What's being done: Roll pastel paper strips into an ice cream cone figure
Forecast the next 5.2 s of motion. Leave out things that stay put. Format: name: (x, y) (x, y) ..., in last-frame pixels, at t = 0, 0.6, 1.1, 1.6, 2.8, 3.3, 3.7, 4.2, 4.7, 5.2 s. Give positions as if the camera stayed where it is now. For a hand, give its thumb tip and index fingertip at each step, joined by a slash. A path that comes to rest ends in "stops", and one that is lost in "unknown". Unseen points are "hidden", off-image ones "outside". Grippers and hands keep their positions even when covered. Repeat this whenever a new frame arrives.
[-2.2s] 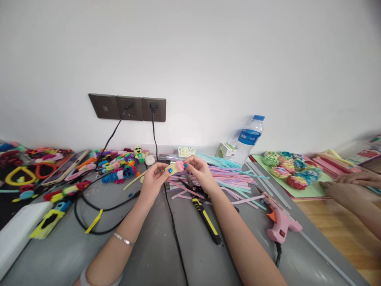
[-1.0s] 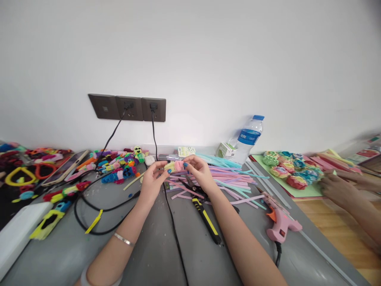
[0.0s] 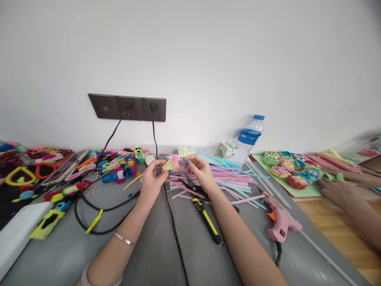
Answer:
pink and yellow paper ice cream cone: (171, 164) (176, 166) (175, 166) (177, 165) (174, 164) (175, 165) (176, 165) (182, 169) stops
pink hot glue gun: (281, 220) (281, 220) (281, 220) (281, 220) hidden (291, 220) (276, 193) (221, 181) stops
left hand: (170, 171)/(166, 164) (172, 170)/(172, 165) (171, 168)/(169, 165) (172, 168)/(169, 166) (175, 172)/(174, 164) (176, 173)/(176, 165) (178, 173)/(177, 166) (182, 178)/(183, 169) stops

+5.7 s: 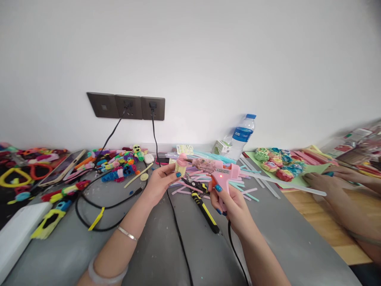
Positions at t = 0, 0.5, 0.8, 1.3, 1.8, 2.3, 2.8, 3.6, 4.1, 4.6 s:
pink and yellow paper ice cream cone: (181, 165) (182, 165) (182, 165) (181, 164) (180, 163) (178, 163) (174, 161) (175, 163) stops
pink hot glue gun: (221, 174) (223, 174) (226, 174) (279, 196) (275, 203) (272, 207) (277, 210) stops
left hand: (182, 173)/(182, 164) (183, 173)/(183, 165) (182, 173)/(182, 165) (179, 169)/(177, 164) (177, 169)/(176, 164) (173, 166)/(173, 162) (168, 162)/(167, 159) stops
right hand: (216, 183)/(208, 193) (217, 184)/(212, 194) (221, 185)/(212, 192) (281, 193)/(271, 203) (276, 207)/(267, 207) (275, 208)/(278, 224) (189, 153)/(187, 153) (185, 159)/(185, 161) stops

